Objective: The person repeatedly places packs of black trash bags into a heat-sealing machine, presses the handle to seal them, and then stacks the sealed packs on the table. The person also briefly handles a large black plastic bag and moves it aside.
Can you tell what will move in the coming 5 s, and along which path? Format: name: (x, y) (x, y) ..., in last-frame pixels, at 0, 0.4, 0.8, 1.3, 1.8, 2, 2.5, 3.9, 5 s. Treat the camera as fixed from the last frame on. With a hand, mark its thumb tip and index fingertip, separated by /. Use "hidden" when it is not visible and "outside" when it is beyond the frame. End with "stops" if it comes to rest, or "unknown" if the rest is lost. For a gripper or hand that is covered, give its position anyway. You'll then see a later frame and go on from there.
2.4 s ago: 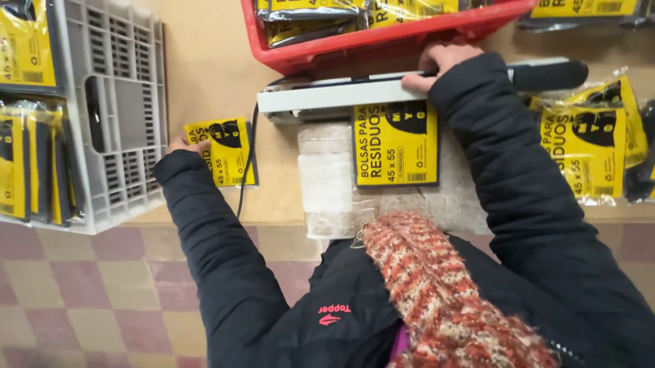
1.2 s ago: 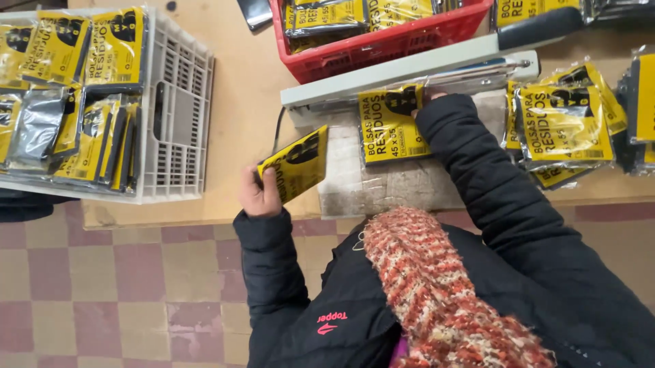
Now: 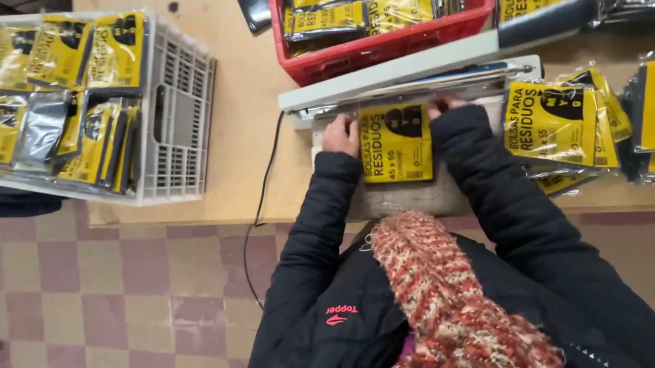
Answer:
heat sealer arm with black handle: (440, 58) (440, 58) (440, 58) (412, 93) (409, 93) (408, 90) (409, 83) (377, 21) (377, 21)
yellow trash bag pack: (395, 143) (391, 154) (390, 149) (394, 141) (388, 145) (390, 141) (393, 136) (486, 112) (480, 102)
pile of yellow trash bag packs: (575, 138) (575, 138) (575, 138) (575, 138) (575, 138) (575, 138) (575, 138) (575, 138) (486, 111)
left hand: (357, 121)/(353, 119) (355, 135)/(348, 132) (353, 125)/(348, 125) (354, 114)/(347, 120) (345, 124)/(344, 137) (361, 132)/(357, 138) (415, 163)/(404, 128) (450, 131)/(431, 107) (463, 116)/(455, 114)
right hand: (428, 103)/(435, 97) (420, 82)/(430, 87) (406, 101)/(420, 97) (398, 78)/(421, 68) (397, 80)/(419, 67) (398, 81)/(419, 69) (400, 74)/(418, 64) (482, 81)/(482, 58) (608, 43)/(578, 14)

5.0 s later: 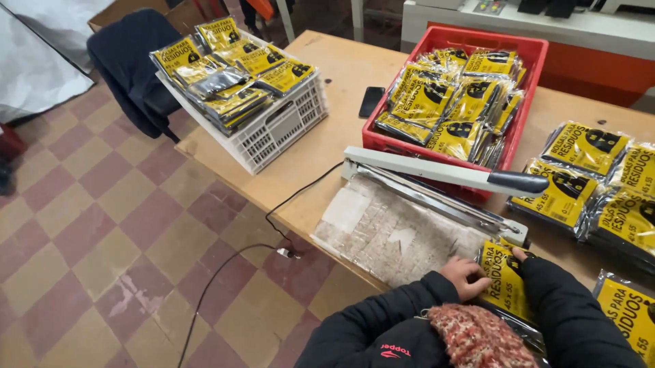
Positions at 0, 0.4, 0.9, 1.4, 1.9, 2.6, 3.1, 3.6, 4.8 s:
yellow trash bag pack: (506, 279) (505, 284) (520, 298) (516, 327) (501, 351) (517, 357) hidden hidden hidden
pile of yellow trash bag packs: (509, 289) (501, 289) (513, 295) (518, 314) (531, 331) (566, 367) (617, 347) (449, 196) (410, 210)
left hand: (488, 285)/(481, 281) (487, 269)/(476, 252) (500, 277)/(493, 262) (487, 288)/(487, 280) (491, 330)/(472, 305) (527, 329)/(525, 343) (528, 357)/(518, 289) (416, 270)/(422, 215) (385, 251)/(393, 237)
right hand: (619, 286)/(599, 255) (599, 330)/(578, 297) outside/(537, 334) (529, 332)/(513, 312) outside/(489, 348) outside/(518, 347) (513, 366)/(513, 330) unknown

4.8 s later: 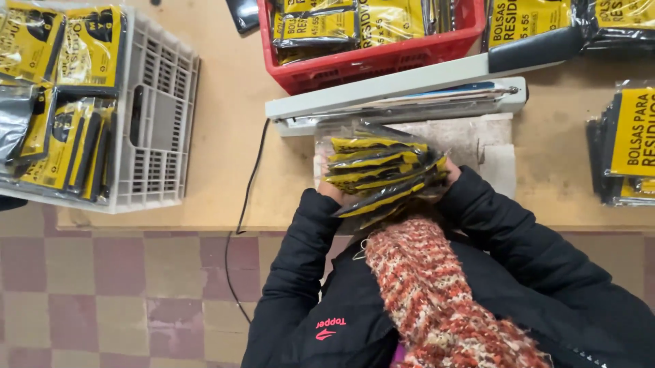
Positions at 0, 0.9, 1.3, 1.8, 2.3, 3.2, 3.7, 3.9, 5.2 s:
yellow trash bag pack: hidden (279, 165) (233, 131) (239, 126) (166, 128) (383, 188) (392, 193) (392, 190) (377, 209)
pile of yellow trash bag packs: (381, 174) (269, 160) (226, 130) (235, 171) stops
yellow trash bag pack: hidden hidden hidden hidden hidden (226, 153) (226, 153) (226, 153) (237, 139)
left hand: (365, 187)/(364, 168) (267, 157)/(274, 152) (253, 128)/(221, 118) (252, 102)/(243, 103) (221, 124)/(219, 121) (372, 184)/(352, 154) (394, 190)/(386, 163) (395, 193)/(386, 164) (260, 105)/(254, 94)
right hand: (416, 179)/(405, 165) (310, 157)/(300, 142) (311, 146)/(316, 112) (316, 170)/(302, 145) (357, 193)/(360, 147) (405, 179)/(415, 161) (386, 203)/(389, 167) (385, 203)/(390, 166) (360, 148)/(355, 129)

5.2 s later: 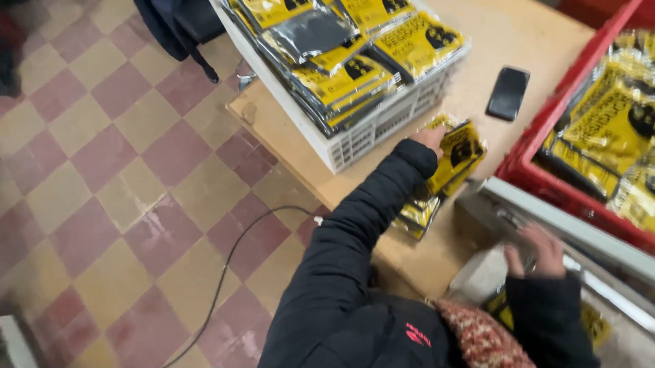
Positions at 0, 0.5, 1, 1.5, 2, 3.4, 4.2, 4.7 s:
yellow trash bag pack: (453, 158) (525, 230) (537, 257) (565, 288) (537, 282) (534, 285) (515, 296) (522, 297)
yellow trash bag pack: hidden (456, 156) (456, 156) (456, 156) (456, 156) (456, 156) (420, 142) (483, 133)
left hand: (440, 146)/(444, 135) (437, 207)/(458, 198) (460, 226)/(478, 221) (498, 259)/(502, 239) (485, 277)/(479, 254) (498, 285)/(490, 259) (422, 158)/(418, 147) (443, 142)/(458, 134)
right hand: (507, 247)/(522, 232) (486, 246)/(480, 214) (485, 292)/(474, 273) (545, 299)/(534, 296) (545, 313)/(540, 308) (520, 312)/(546, 308) (505, 320)/(508, 307) (502, 320)/(505, 305)

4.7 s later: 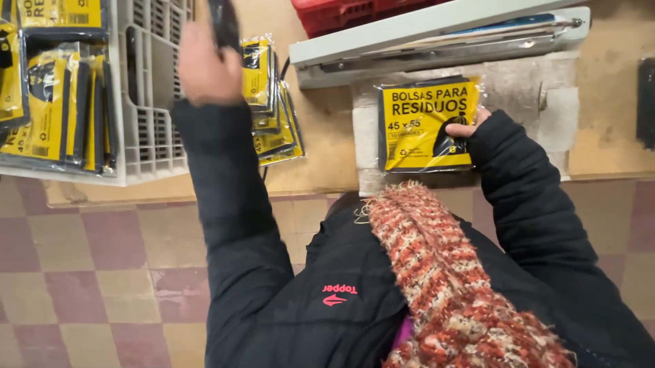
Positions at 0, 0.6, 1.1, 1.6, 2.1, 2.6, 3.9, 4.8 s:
yellow trash bag pack: (224, 26) (407, 136) (402, 155) (389, 180) (366, 205) (358, 211) (384, 159) (421, 124)
left hand: (231, 50)/(232, 27) (369, 137)/(347, 105) (381, 171)/(369, 88) (404, 170)/(380, 115) (389, 133)/(379, 83) (384, 136)/(380, 80) (404, 145)/(361, 87) (222, 90)/(202, 92)
right hand: (447, 130)/(443, 112) (433, 117)/(423, 105) (430, 146)/(433, 111) (420, 150)/(435, 122) (435, 126)/(440, 85) (425, 112)/(416, 82) (440, 123)/(429, 92) (459, 123)/(453, 99)

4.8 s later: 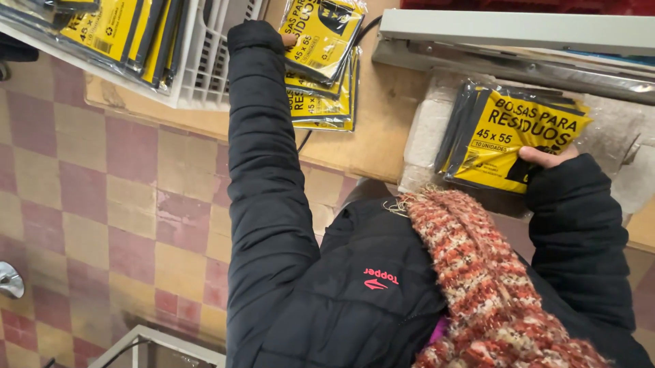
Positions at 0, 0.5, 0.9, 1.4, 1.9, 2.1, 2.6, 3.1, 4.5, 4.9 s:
yellow trash bag pack: (517, 138) (513, 138) (508, 146) (493, 133) (422, 135) (437, 118) hidden hidden hidden hidden
yellow trash bag pack: (320, 35) (328, 21) outside (476, 21) (510, 143) (518, 144) (507, 143) (507, 137) (519, 123) hidden
yellow trash bag pack: hidden hidden hidden hidden (322, 46) (322, 46) (322, 46) (312, 46) (463, 136) (461, 132)
left hand: (291, 39)/(269, 34) (303, 24)/(290, 26) (340, 11)/(329, 9) (391, 21)/outside (484, 93)/(479, 55) (448, 137)/(426, 119) (395, 105)/(386, 87) (291, 58)/(279, 61) (437, 113)/(450, 80) (435, 130)/(423, 81)
right hand: (523, 151)/(525, 126) (518, 149)/(521, 126) (513, 154)/(514, 132) (503, 143)/(503, 126) (531, 141)/(504, 125) (522, 155)/(502, 131) (501, 151)/(500, 125) (508, 145)/(507, 120) (468, 130)/(468, 110) (475, 137)/(474, 112)

